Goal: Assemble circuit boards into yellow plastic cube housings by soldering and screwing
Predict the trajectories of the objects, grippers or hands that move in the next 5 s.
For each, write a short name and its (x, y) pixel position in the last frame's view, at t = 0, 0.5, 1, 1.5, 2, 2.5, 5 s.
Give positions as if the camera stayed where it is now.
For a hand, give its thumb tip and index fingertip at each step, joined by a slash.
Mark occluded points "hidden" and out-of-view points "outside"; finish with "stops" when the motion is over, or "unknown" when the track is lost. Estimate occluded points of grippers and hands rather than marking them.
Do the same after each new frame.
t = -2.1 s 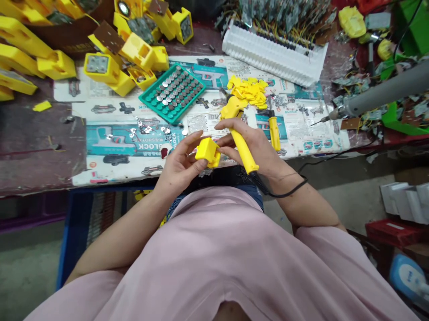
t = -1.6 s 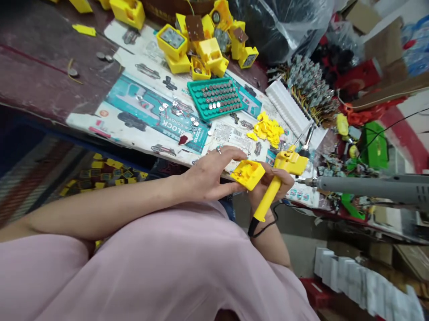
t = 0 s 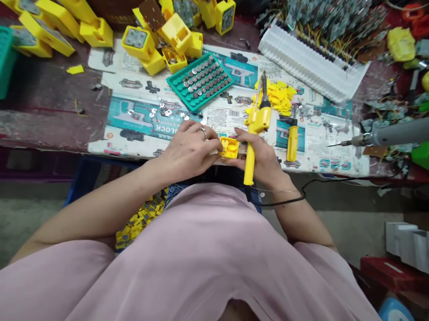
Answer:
yellow plastic cube housing: (229, 147) (228, 146) (227, 146) (228, 147) (230, 147) (229, 147) (197, 157)
yellow soldering iron: (255, 134) (253, 133) (316, 176) (279, 180) (283, 181) (297, 181) (357, 118)
left hand: (218, 152)/(216, 151) (215, 144)/(216, 145) (215, 142)/(215, 140) (215, 140)/(215, 139) (217, 139)/(216, 138) (217, 139)/(216, 139) (183, 146)/(210, 144)
right hand: (228, 164)/(235, 142) (226, 160)/(231, 142) (311, 186)/(319, 148) (261, 181)/(268, 174) (264, 180)/(270, 177) (276, 179)/(284, 178) (293, 150)/(288, 143)

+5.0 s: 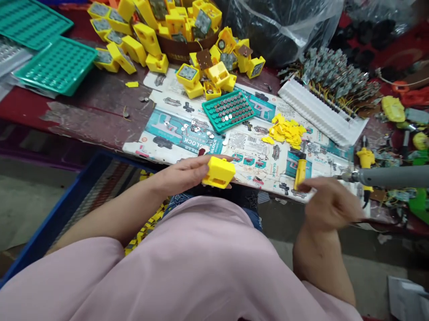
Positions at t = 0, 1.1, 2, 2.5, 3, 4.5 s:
yellow plastic cube housing: (219, 172) (194, 144) (200, 144) (199, 142) (196, 140) (194, 138)
brown circuit board with wires: hidden (189, 168) hidden hidden hidden (202, 157)
left hand: (214, 162)/(229, 162) (197, 150)/(199, 134) (199, 139)/(195, 133) (207, 144)/(201, 131) (198, 143)/(192, 129) (199, 140)/(192, 128)
right hand: (306, 181)/(301, 174) (225, 120)/(223, 119) (222, 152)/(220, 148) (215, 153)/(208, 151) (223, 116)/(222, 114) (221, 112)/(221, 114)

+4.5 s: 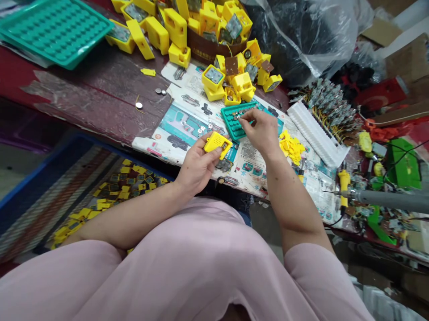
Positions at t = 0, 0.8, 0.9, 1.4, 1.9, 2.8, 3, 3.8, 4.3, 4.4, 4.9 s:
yellow plastic cube housing: (219, 145) (228, 150) (226, 152) (238, 149) (245, 147) (247, 150) (242, 152) (241, 156) (243, 160) (243, 160) (241, 157)
brown circuit board with wires: (225, 165) (232, 170) (233, 171) (238, 174) (256, 177) (255, 179) (260, 175) (258, 171) (257, 168) (257, 169) (254, 167)
left hand: (226, 149)/(216, 134) (241, 159)/(228, 141) (240, 159)/(228, 143) (241, 151)/(244, 136) (245, 148)/(251, 135) (249, 148)/(253, 138) (245, 144)/(247, 140) (244, 152)/(242, 146) (249, 154)/(245, 147) (250, 155)/(245, 148) (243, 154)/(245, 147)
right hand: (240, 121)/(240, 122) (237, 156)/(233, 152) (236, 157)/(232, 156) (238, 189)/(235, 165) (267, 177)/(251, 176) (259, 187)/(252, 173) (263, 183)/(265, 172) (263, 187)/(259, 169) (256, 180)/(262, 165) (255, 181)/(263, 164) (252, 180)/(256, 166)

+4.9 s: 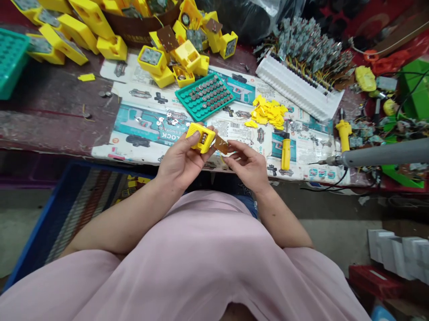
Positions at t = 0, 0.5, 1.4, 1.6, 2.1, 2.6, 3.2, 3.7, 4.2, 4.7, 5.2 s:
yellow plastic cube housing: (201, 137) (206, 140) (208, 140) (207, 139) (206, 142) (203, 142) (215, 152) (212, 148) (213, 150) (214, 153) (218, 158)
brown circuit board with wires: (221, 144) (223, 147) (230, 143) (226, 146) (226, 155) (217, 163) (221, 167) hidden hidden hidden hidden
small yellow battery cover: hidden hidden hidden hidden hidden hidden hidden (242, 140) (222, 152) (221, 151) (225, 157)
left hand: (201, 133)/(202, 125) (210, 134)/(207, 128) (208, 133)/(207, 125) (209, 133)/(208, 128) (210, 135)/(209, 125) (204, 136)/(207, 125) (214, 157)/(215, 137) (208, 141)/(205, 135) (210, 144)/(212, 135) (213, 145)/(212, 139) (220, 151)/(219, 144)
right hand: (223, 159)/(224, 143) (226, 151)/(225, 149) (235, 156)/(226, 150) (238, 156)/(243, 132) (233, 156)/(235, 137) (245, 147)/(235, 152) (259, 127)/(258, 126) (243, 145)/(242, 137) (225, 165)/(216, 162) (220, 161)/(218, 154) (218, 167)/(224, 141)

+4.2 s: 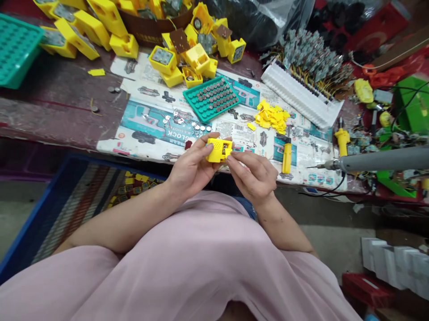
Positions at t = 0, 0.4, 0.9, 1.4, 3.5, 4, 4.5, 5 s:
yellow plastic cube housing: (219, 150) (220, 153) (225, 157) (232, 166) hidden hidden (230, 157) (231, 152)
gray electric screwdriver: (386, 160) (386, 160) (386, 160) (405, 156) outside outside outside (385, 143)
small yellow battery cover: (228, 152) (227, 152) (231, 157) (238, 166) hidden hidden hidden hidden
left hand: (217, 144)/(219, 135) (221, 145)/(219, 139) (229, 151)/(226, 144) (243, 159)/(244, 157) unknown
right hand: (230, 165)/(222, 161) (225, 162)/(224, 154) (224, 167)/(230, 142) outside/(386, 120) (327, 131)/(320, 122) (410, 165)/outside (392, 162)/(394, 154) (336, 123)/(353, 97)

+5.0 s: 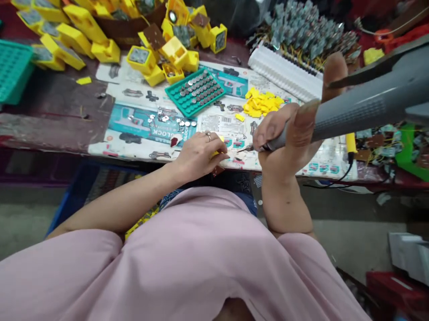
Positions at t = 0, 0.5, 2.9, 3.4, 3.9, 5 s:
yellow plastic cube housing: (219, 145) (216, 145) (210, 128) (202, 125) (209, 145) (211, 143)
gray electric screwdriver: (355, 109) (297, 92) (354, 134) stops
brown circuit board with wires: (217, 170) hidden (218, 156) (210, 149) (213, 143) (206, 142)
small round speaker: hidden hidden hidden (222, 157) (223, 149) (220, 129)
left hand: (227, 153)/(223, 153) (217, 152)/(215, 153) (196, 115)/(227, 125) (185, 114)/(218, 118) (198, 150)/(206, 126) (210, 152)/(197, 139)
right hand: (299, 93)/(331, 60) (240, 87)/(218, 114) unknown

